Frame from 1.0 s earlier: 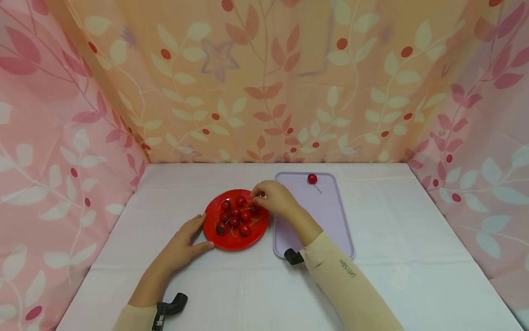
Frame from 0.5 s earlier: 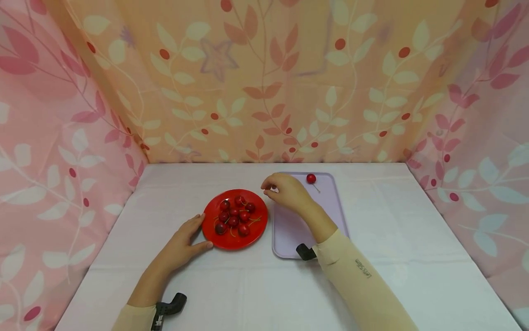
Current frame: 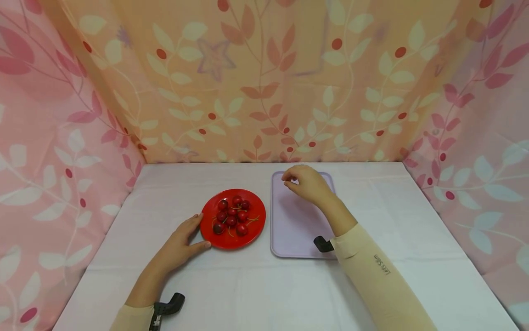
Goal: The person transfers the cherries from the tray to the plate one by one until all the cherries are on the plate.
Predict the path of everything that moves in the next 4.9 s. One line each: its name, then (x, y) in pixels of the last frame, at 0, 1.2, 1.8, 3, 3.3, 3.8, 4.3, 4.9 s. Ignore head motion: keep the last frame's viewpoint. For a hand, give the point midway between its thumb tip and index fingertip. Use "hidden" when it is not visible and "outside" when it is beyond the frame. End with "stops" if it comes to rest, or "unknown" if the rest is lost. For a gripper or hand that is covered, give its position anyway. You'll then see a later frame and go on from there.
red cherry with stem: (309, 178) (309, 178) (309, 178) (303, 185) (299, 190) (289, 197) (272, 209) (249, 223)
right hand: (284, 182) (314, 184) (315, 190) (312, 183) (307, 184) (296, 190) (275, 201) (254, 220)

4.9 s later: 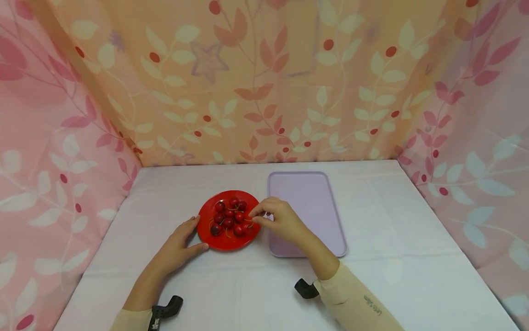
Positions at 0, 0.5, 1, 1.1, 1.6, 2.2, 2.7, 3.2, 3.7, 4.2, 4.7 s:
red cherry with stem: (246, 223) (236, 232) (232, 237) stops
right hand: (250, 220) (242, 229) (244, 232) (244, 232) (245, 233) (249, 232) (254, 227) (257, 218) (288, 210) (322, 215) (352, 222)

